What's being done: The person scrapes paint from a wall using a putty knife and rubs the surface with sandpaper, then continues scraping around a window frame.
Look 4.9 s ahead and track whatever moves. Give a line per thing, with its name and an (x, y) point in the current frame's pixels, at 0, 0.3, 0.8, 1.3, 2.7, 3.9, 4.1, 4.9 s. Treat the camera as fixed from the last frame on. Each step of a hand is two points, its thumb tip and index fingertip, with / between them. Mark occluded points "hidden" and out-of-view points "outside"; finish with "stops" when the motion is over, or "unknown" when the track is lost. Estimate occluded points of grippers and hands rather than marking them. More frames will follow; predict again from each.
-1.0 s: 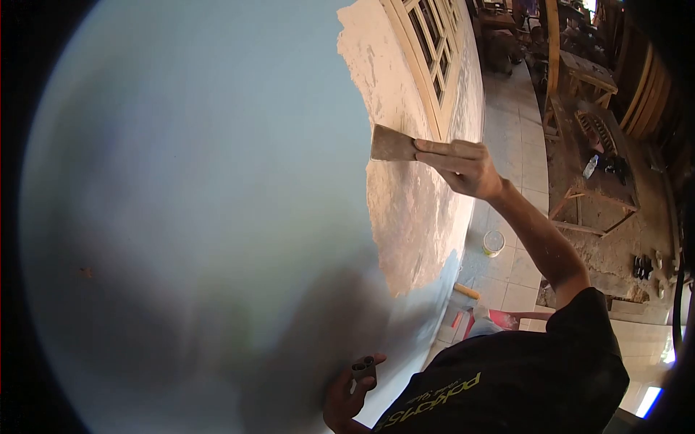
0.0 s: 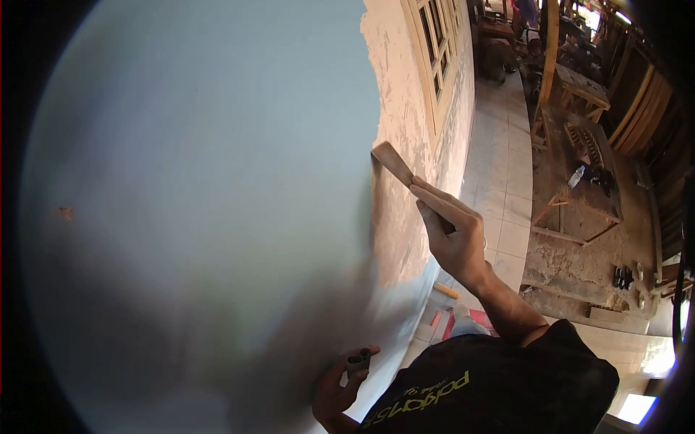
metal putty knife: (404, 174) (404, 163) (405, 162) (406, 161) (408, 148) (408, 129) (410, 150) (501, 317)
folded dark sandpaper: (357, 362) (359, 361) (362, 363) (363, 361) (362, 367) (362, 367) (356, 368) (413, 289)
left hand: (368, 370)/(368, 351) (362, 373)/(366, 352) (371, 373)/(371, 351) (368, 370)/(372, 350) (369, 372)/(368, 353) (371, 375)/(371, 356) (367, 375)/(365, 354) (415, 304)/(410, 280)
right hand: (423, 202)/(417, 184) (423, 195)/(417, 176) (421, 194)/(416, 177) (423, 188)/(418, 169) (428, 178)/(422, 158) (428, 163)/(422, 143) (425, 181)/(420, 163) (500, 312)/(501, 306)

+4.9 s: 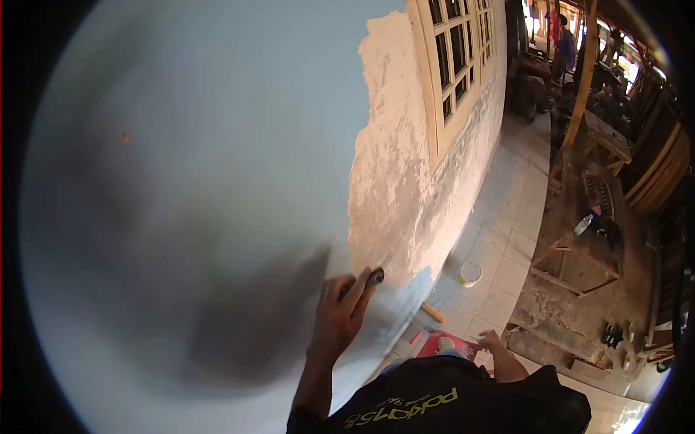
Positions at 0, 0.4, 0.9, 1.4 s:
folded dark sandpaper: (371, 279) (399, 192) (402, 123) (416, 106)
left hand: (372, 294)/(370, 269) (392, 209)/(402, 190) (393, 139)/(400, 122) (413, 118)/(416, 107)
right hand: (476, 340)/(478, 335) (469, 316)/(469, 310) (484, 360)/(484, 358) (489, 363)/(488, 360)

